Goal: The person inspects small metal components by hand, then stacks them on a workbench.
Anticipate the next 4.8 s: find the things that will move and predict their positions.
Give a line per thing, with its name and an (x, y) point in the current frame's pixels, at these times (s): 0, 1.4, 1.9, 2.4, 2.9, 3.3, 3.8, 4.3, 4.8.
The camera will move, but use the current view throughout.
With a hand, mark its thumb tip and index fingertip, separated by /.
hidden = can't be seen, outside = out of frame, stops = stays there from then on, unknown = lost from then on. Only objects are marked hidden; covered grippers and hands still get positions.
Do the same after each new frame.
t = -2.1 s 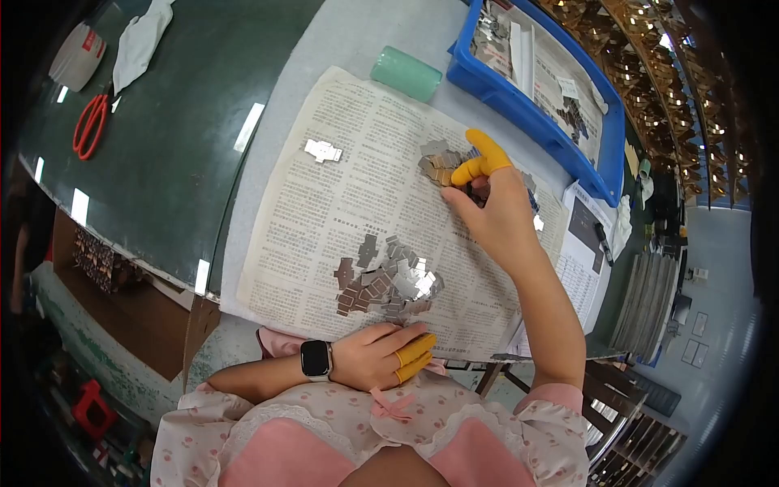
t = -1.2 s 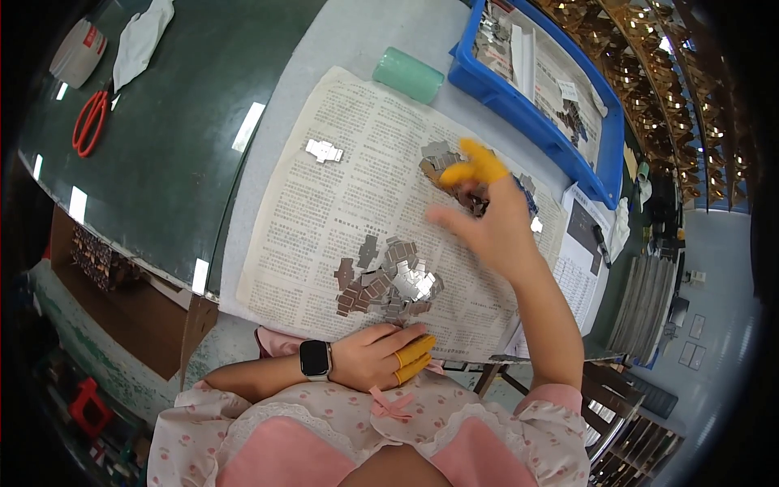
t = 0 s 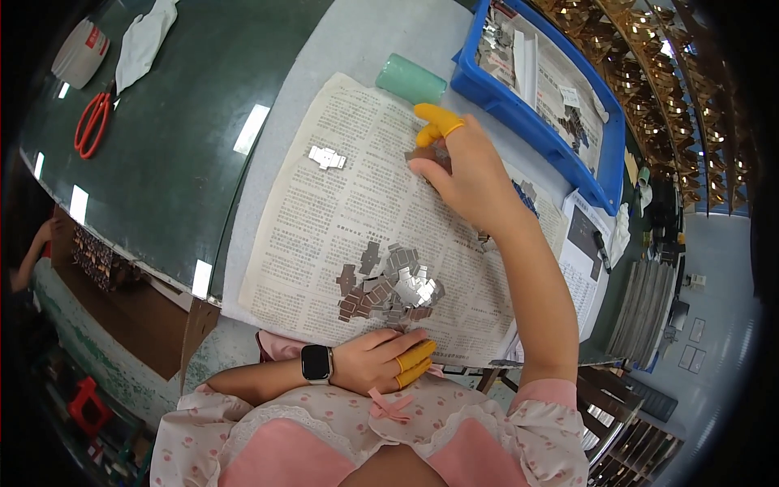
right hand: (411, 159)/(413, 109) (430, 184)/(458, 124) (426, 191)/(441, 133) (432, 176)/(438, 133) (457, 171)/(475, 133) (435, 208)/(448, 171) (446, 231)/(437, 219) (437, 176)/(465, 139) (432, 175)/(455, 131)

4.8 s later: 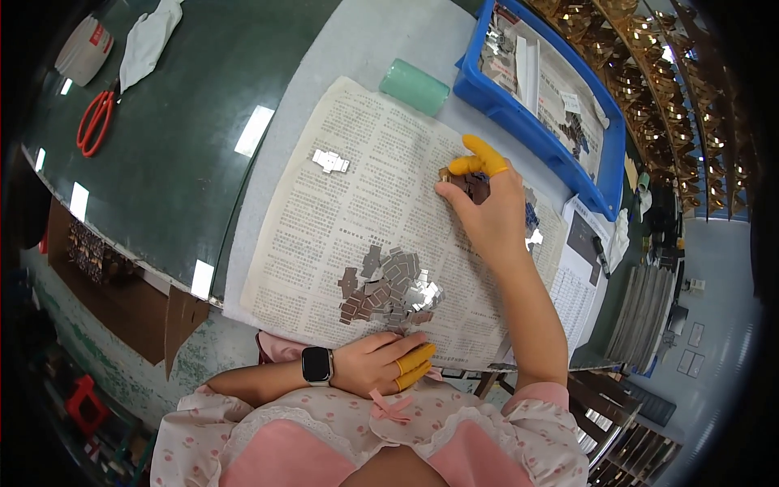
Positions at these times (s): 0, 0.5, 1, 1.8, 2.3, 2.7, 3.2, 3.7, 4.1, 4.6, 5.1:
right hand: (433, 180)/(457, 136) (437, 186)/(458, 141) (392, 267)/(395, 228) (434, 195)/(455, 156) (407, 281)/(423, 222) (431, 198)/(461, 158) (422, 222)/(448, 180) (431, 203)/(453, 165) (431, 202)/(457, 164) (425, 226)/(445, 188) (433, 200)/(454, 164)

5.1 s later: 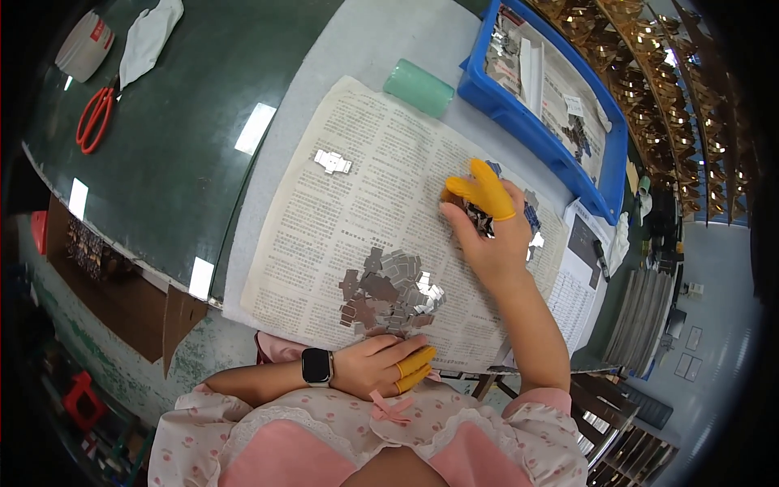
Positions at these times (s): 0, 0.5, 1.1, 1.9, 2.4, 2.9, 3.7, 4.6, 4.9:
right hand: (436, 203)/(457, 166) (437, 206)/(456, 169) (395, 294)/(394, 247) (416, 251)/(433, 203) (442, 206)/(453, 174) (434, 210)/(448, 160) (427, 231)/(434, 177) (417, 252)/(422, 194) (471, 212)/(492, 168)

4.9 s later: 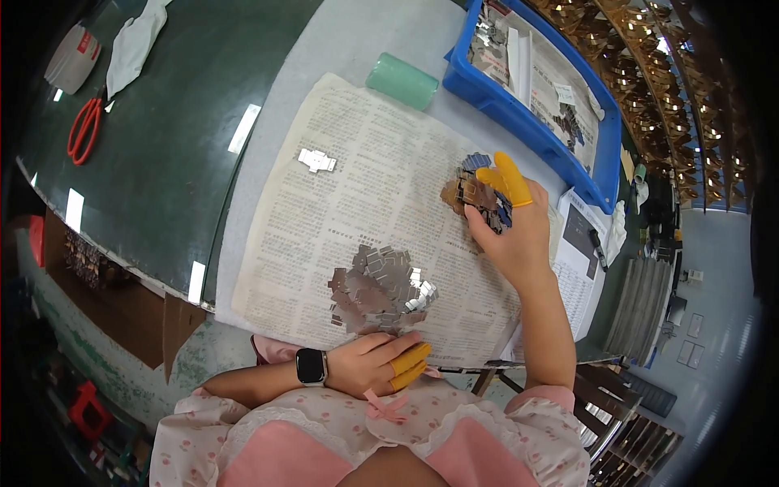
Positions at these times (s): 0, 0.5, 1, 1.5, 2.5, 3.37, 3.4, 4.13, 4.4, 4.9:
right hand: (461, 205)/(482, 159) (473, 205)/(479, 185) (451, 213)/(468, 183) (472, 203)/(480, 182) (462, 208)/(482, 180) (461, 202)/(490, 169) (461, 202)/(490, 169) (404, 296)/(402, 273) (471, 208)/(500, 182) (481, 200)/(500, 181)

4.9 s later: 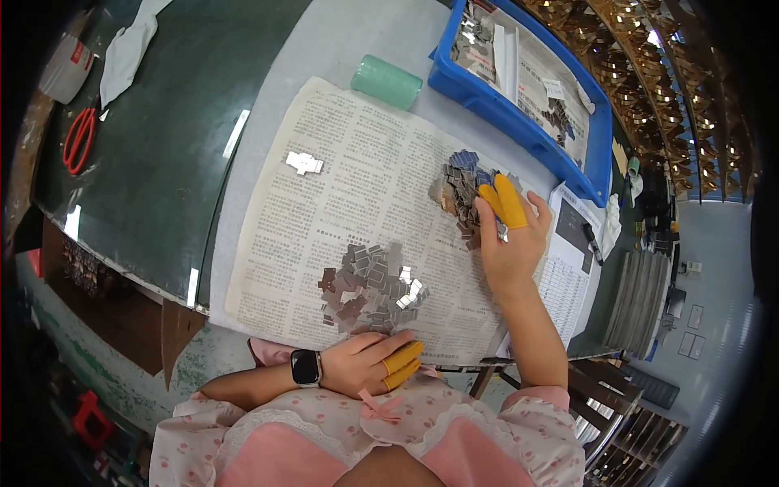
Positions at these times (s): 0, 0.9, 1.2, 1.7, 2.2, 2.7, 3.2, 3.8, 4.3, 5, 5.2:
right hand: (469, 197)/(488, 177) (487, 211)/(498, 200) (436, 255)/(450, 228) (495, 211)/(511, 194) (503, 206)/(520, 173) (519, 201)/(533, 172) (428, 298)/(423, 277) (486, 247)/(521, 220) (486, 252)/(518, 225) (462, 257)/(493, 228) (456, 246)/(492, 220)

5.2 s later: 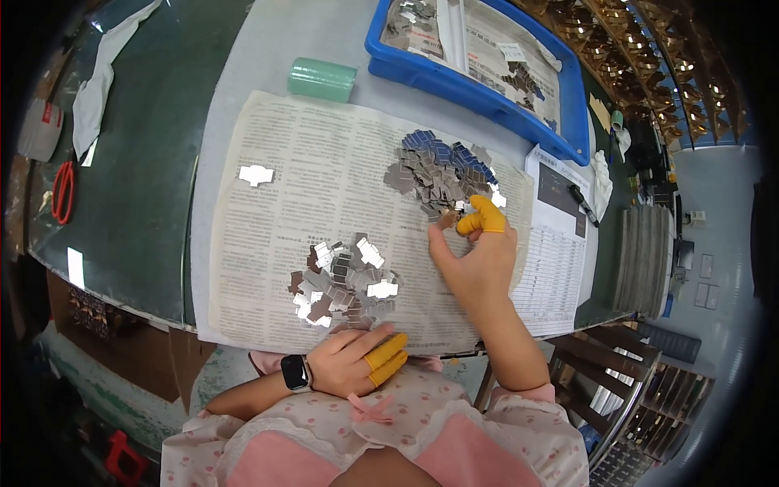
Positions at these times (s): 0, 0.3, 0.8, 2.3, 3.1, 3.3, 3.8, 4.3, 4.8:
small flat metal piece: (447, 220) (454, 223) (413, 271) hidden hidden hidden hidden hidden hidden
small flat metal piece: hidden hidden hidden hidden hidden hidden (472, 215) (476, 232) (480, 229)
right hand: (428, 227)/(463, 194) (441, 235)/(470, 201) (415, 283)/(450, 238) (426, 233)/(460, 204) (468, 231)/(505, 204) (469, 232)/(503, 203) (463, 227)/(498, 195) (472, 243)/(505, 212) (464, 237)/(506, 211)

